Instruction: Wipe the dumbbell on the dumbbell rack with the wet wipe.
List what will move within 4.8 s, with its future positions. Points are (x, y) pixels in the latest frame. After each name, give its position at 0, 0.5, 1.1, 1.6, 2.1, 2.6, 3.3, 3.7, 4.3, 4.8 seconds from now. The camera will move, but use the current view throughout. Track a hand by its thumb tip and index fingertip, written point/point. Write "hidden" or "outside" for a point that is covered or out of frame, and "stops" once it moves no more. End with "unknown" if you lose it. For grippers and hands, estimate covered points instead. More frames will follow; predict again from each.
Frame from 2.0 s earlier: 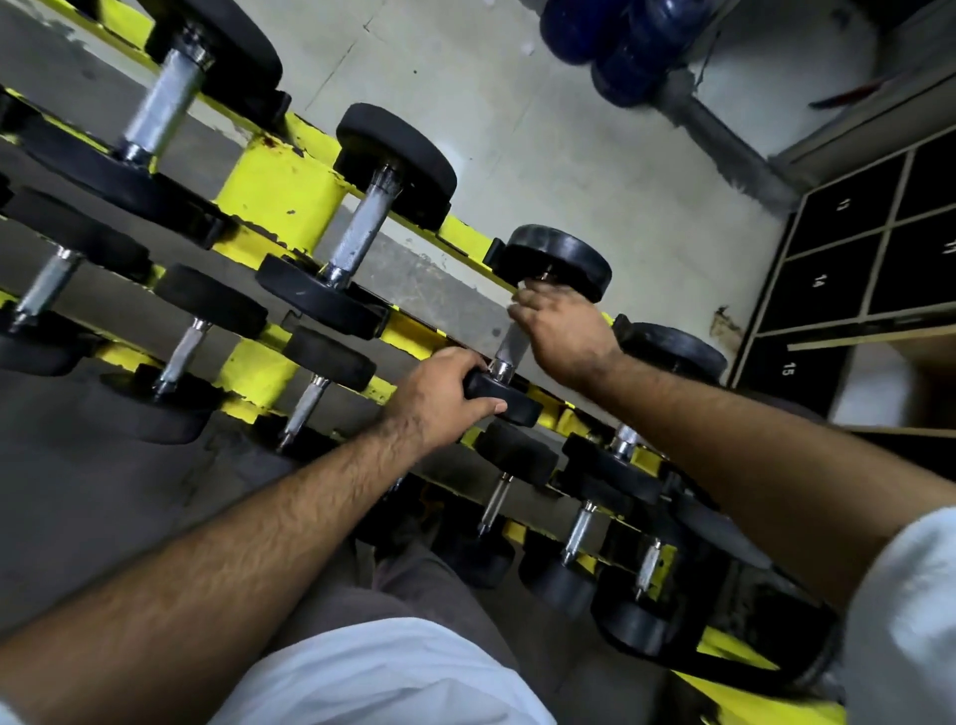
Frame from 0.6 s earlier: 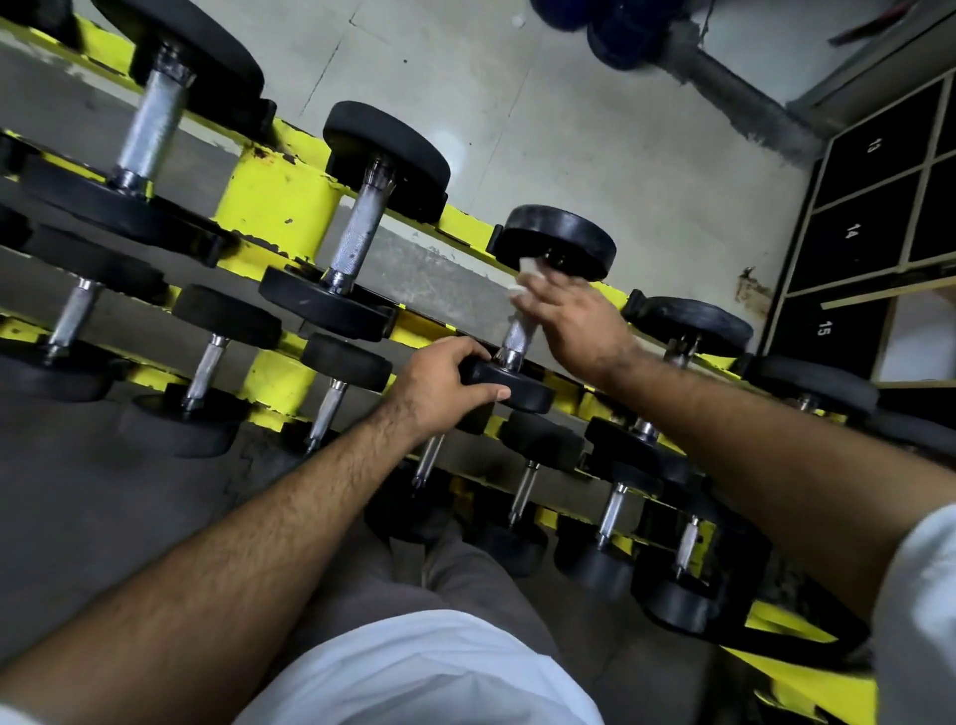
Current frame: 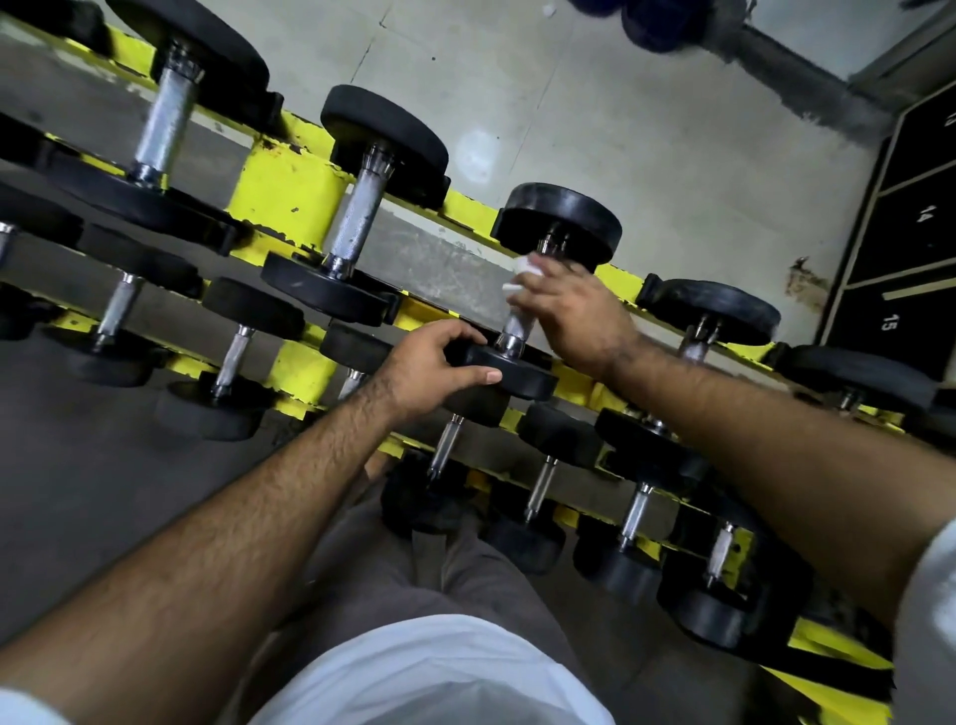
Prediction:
white wet wipe: (523, 272) (498, 315) (532, 283) (549, 260) (525, 273) (527, 260) (539, 264) (532, 274) (522, 290) (513, 302)
black dumbbell with chrome handle: (527, 303) (533, 295) (530, 303) (533, 293) (526, 300) (526, 299) (532, 301) (531, 307) (530, 308) (539, 287)
left hand: (496, 375)/(484, 344) (498, 379)/(485, 341) (478, 382)/(479, 343) (479, 386)/(487, 354) (473, 393)/(489, 360) (479, 398)/(490, 358) (512, 373)/(486, 337) stops
right hand: (536, 311)/(508, 297) (524, 336)/(494, 335) (543, 288)/(522, 279) (565, 259)/(555, 245) (555, 297)/(531, 275) (542, 293)/(525, 266) (533, 316)/(511, 304) (532, 296)/(521, 291) (527, 306)/(515, 302) (522, 357)/(491, 340)

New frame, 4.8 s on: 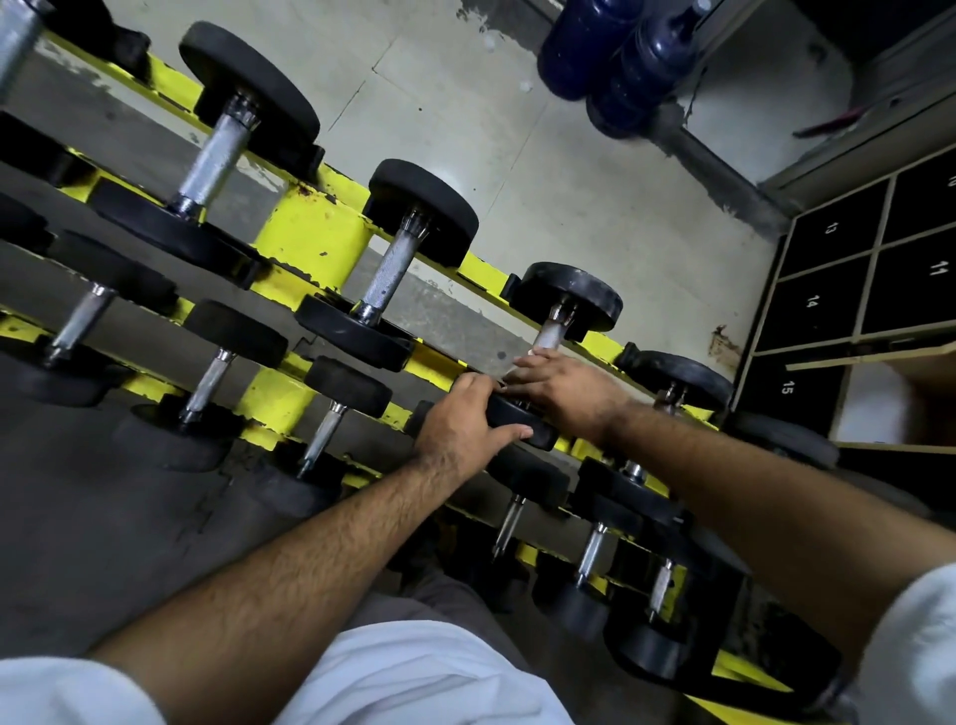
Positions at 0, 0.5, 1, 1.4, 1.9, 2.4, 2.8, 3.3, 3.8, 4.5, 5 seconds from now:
white wet wipe: (523, 360) (517, 367) (512, 374) (526, 338) (517, 360) (613, 407) (682, 445) (698, 430) (662, 425) (655, 415) (644, 420)
left hand: (532, 425)/(498, 391) (544, 437)/(515, 391) (539, 437)/(510, 401) (537, 439)/(511, 402) (537, 441)/(507, 402) (577, 459)/(565, 431) (658, 496)/(648, 472) (686, 519)/(661, 482) (685, 519)/(661, 483) (682, 519)/(654, 483) (686, 521)/(650, 484)
right hand: (528, 410)/(500, 393) (543, 356)/(521, 338) (534, 407)/(506, 392) (559, 361)/(524, 345) (539, 390)/(512, 376) (610, 413)/(604, 408) (689, 446)/(680, 444) (714, 437)/(702, 423) (674, 450)/(661, 417) (667, 437)/(647, 416) (665, 436)/(647, 423)

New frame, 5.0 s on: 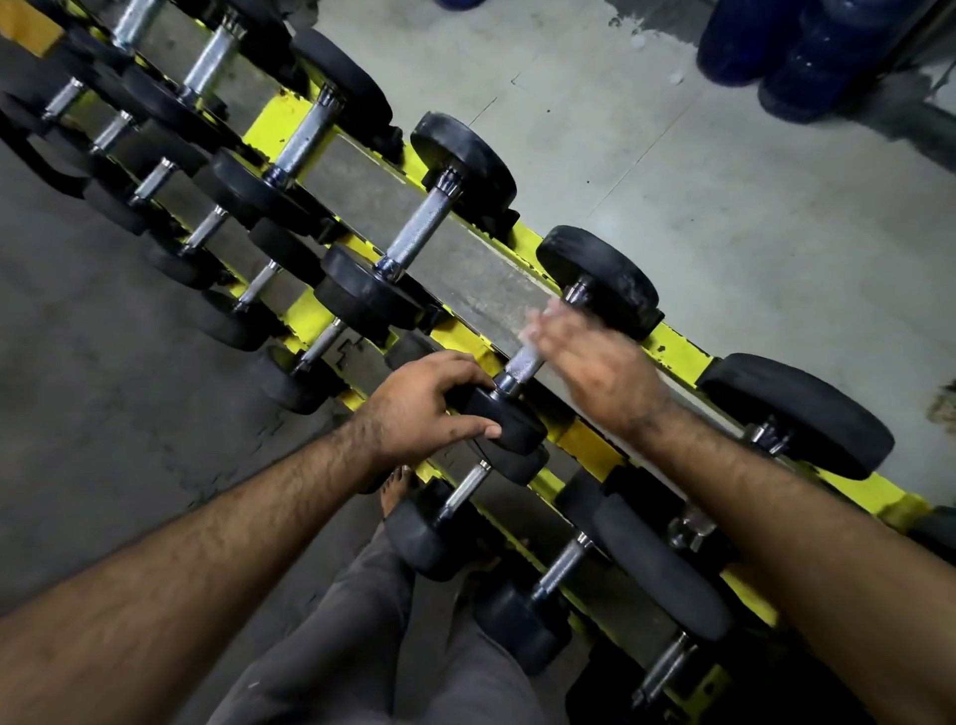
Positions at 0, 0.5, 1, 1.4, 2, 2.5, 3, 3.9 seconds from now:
white wet wipe: (533, 323) (543, 320) (554, 317) (544, 328) (529, 345) hidden hidden hidden
left hand: (507, 432)/(495, 387) (507, 433)/(498, 386) (506, 432)/(487, 390) (509, 438)/(492, 390) (521, 445)/(504, 389) (477, 408)/(480, 374) (494, 411)/(484, 380) (491, 403)/(485, 374)
right hand: (572, 358)/(532, 325) (549, 388)/(507, 355) (573, 360)/(535, 325) (541, 402)/(499, 371) (537, 395)/(514, 361) (571, 341)/(539, 326) (524, 402)/(509, 382) (545, 358)/(545, 306)

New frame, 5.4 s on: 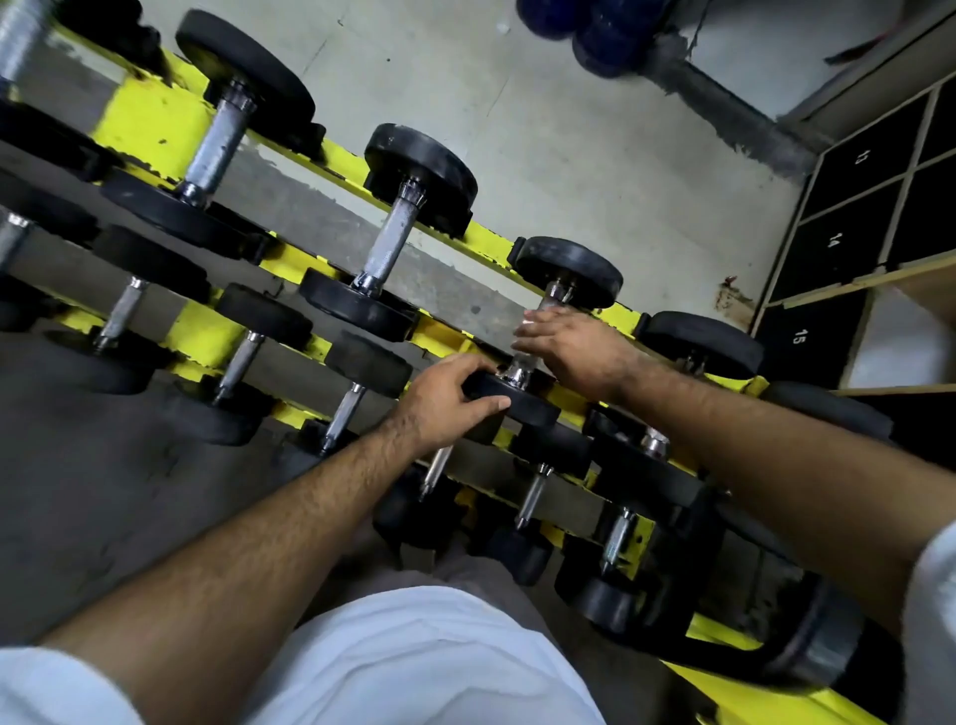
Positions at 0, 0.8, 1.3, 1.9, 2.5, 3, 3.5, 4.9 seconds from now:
white wet wipe: (527, 323) (570, 341) (571, 330) (561, 326) hidden hidden hidden hidden
left hand: (507, 400)/(495, 370) (492, 407)/(491, 376) (501, 413)/(517, 395) (509, 412)/(519, 404) (532, 408)/(508, 377) (538, 408)/(510, 377) (521, 409)/(490, 371) (527, 410)/(497, 372)
right hand: (537, 352)/(513, 341) (567, 338)/(559, 331) (586, 336)/(564, 315) (570, 331)/(557, 307) (546, 332)/(522, 305) (548, 357)/(522, 305) (529, 376)/(515, 349) (526, 343)/(529, 323)

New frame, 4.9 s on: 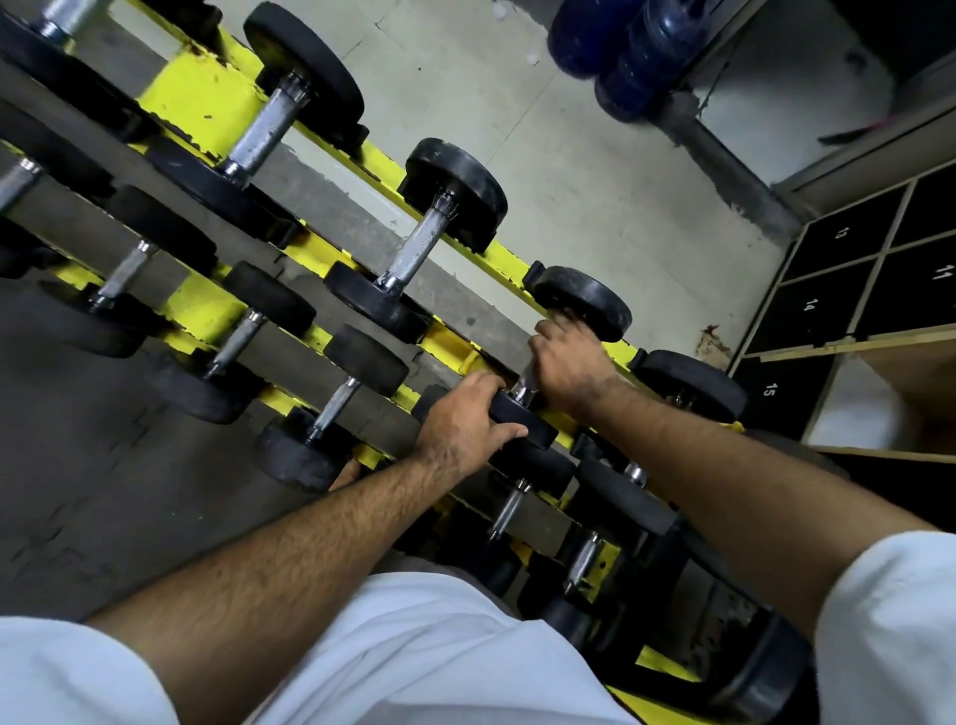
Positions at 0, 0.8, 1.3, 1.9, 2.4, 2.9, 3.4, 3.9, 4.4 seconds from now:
white wet wipe: hidden (524, 366) (546, 331) (535, 342) (589, 402) (675, 453) (698, 455) (664, 422) (662, 429)
black dumbbell with chrome handle: (536, 366) (545, 353) (535, 354) (531, 352) (547, 350) stops
left hand: (529, 426)/(504, 386) (528, 421)/(511, 381) (533, 430)/(514, 395) (529, 432)/(512, 397) (560, 447)/(551, 413) (652, 508)/(644, 480) (683, 528)/(656, 481) (677, 524)/(648, 480) (676, 525)/(648, 482)
right hand: (532, 362)/(536, 343) (540, 407)/(508, 381) (554, 382)/(541, 333) (545, 369)/(524, 357) (598, 412)/(585, 392) (689, 457)/(676, 444) (710, 461)/(697, 447) (683, 439)/(656, 421) (677, 459)/(657, 433)

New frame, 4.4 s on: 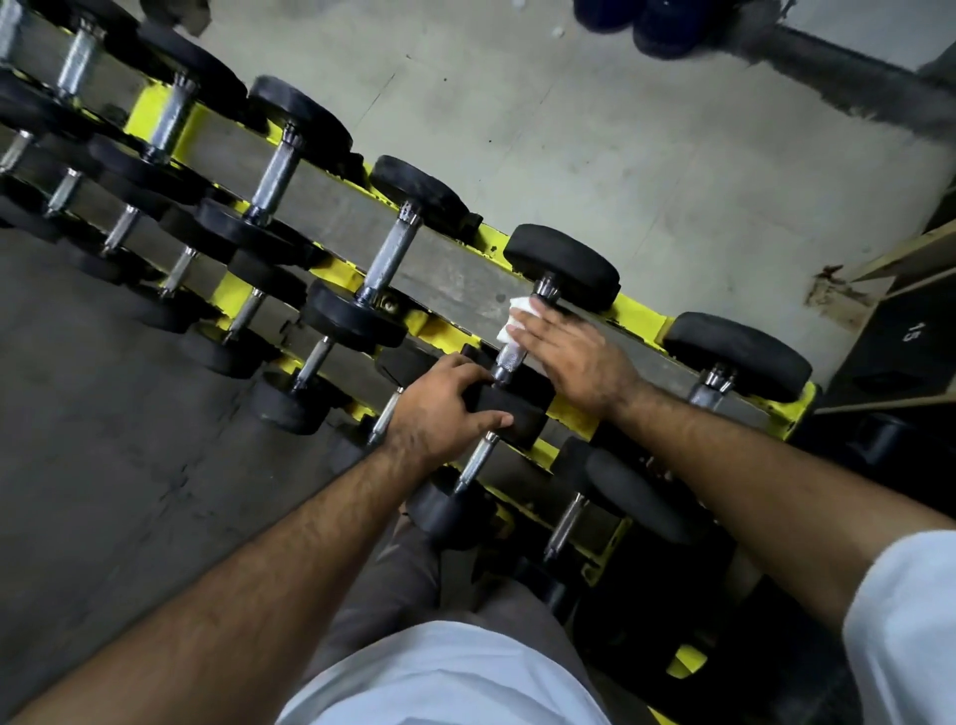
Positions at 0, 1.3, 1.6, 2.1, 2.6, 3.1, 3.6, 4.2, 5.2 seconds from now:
white wet wipe: (518, 317) (496, 350) (496, 346) (516, 316) (512, 319) (510, 328) (509, 333) (508, 338) (502, 339)
larger black dumbbell with chrome handle: (523, 333) (523, 331) (524, 328) (523, 335) (531, 337) (546, 333) (544, 335) (539, 333) (539, 328)
left hand: (511, 415)/(491, 373) (508, 418)/(480, 377) (510, 419)/(481, 377) (515, 417)/(482, 376) (478, 400)/(473, 362) (483, 404)/(478, 374) (481, 398)/(476, 369) (475, 399)/(470, 368) (473, 398)/(468, 369)
right hand: (547, 352)/(513, 323) (533, 376)/(493, 357) (521, 378)/(494, 363) (535, 349)/(510, 332) (525, 347)/(514, 333) (508, 378)/(511, 369) (516, 361)/(514, 314) (516, 378)/(504, 371) (513, 382)/(485, 367)

